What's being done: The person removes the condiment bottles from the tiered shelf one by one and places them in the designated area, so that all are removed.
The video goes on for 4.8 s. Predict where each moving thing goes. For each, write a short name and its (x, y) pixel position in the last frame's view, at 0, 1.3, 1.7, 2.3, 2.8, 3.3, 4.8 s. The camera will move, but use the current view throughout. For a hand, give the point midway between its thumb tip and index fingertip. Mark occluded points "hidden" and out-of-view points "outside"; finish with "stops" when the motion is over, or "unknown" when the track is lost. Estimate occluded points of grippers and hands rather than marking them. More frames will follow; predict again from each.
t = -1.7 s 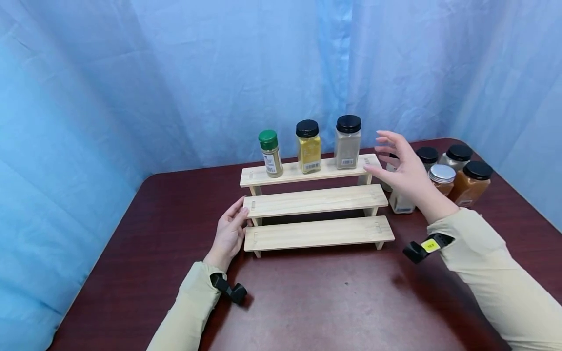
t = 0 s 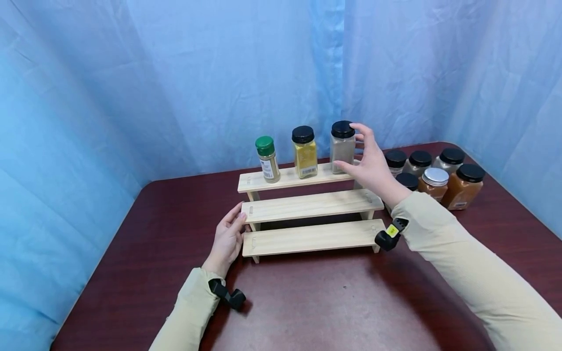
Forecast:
black-lidded jar of grey powder: (342, 147) (344, 150) (350, 150) (376, 173) (402, 205) (412, 216) (413, 222)
right hand: (348, 144) (347, 149) (354, 150) (379, 170) (409, 208) (419, 214) (421, 219)

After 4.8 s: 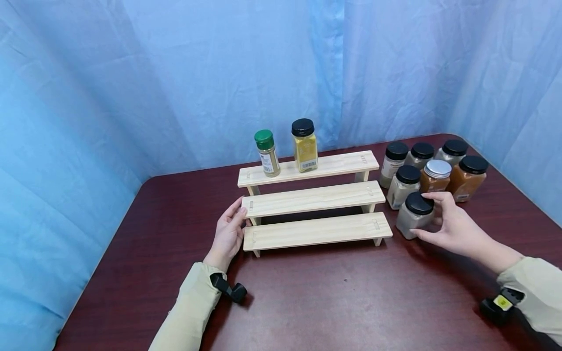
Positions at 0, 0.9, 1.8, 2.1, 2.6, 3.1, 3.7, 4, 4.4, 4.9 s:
right hand: (423, 213) (426, 212) (420, 200) (395, 181) (363, 157) (327, 149) (310, 143) stops

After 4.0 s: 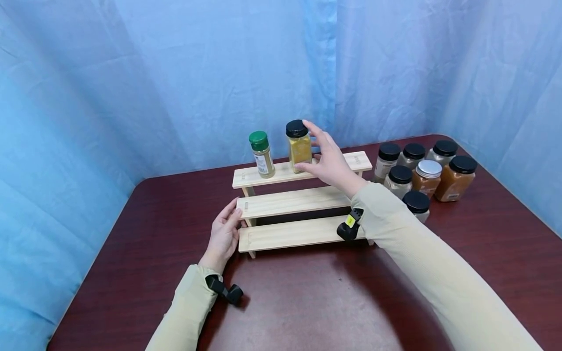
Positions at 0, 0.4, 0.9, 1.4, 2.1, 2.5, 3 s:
black-lidded jar of yellow powder: (299, 146) (299, 147) (299, 147) (301, 148) (301, 156) (308, 162) (330, 169)
right hand: (303, 144) (302, 144) (303, 143) (303, 146) (304, 154) (312, 160) (338, 167)

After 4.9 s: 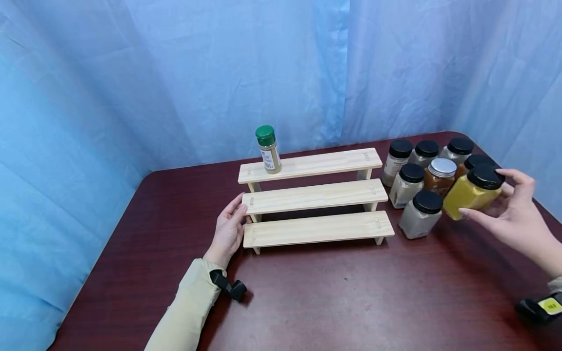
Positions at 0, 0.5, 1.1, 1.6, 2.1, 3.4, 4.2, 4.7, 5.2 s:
black-lidded jar of yellow powder: (472, 193) (461, 202) (456, 207) stops
right hand: (480, 188) (469, 198) (463, 204) (465, 204) (463, 196) (347, 174) (282, 143) (273, 146) (273, 148)

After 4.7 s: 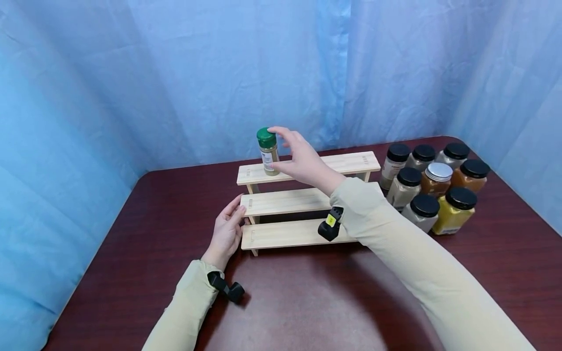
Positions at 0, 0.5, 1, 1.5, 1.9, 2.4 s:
green-capped spice bottle: (269, 152) (268, 153) (267, 154) (275, 163) (290, 163) hidden
right hand: (273, 148) (272, 150) (272, 151) (281, 159) (298, 159) unknown

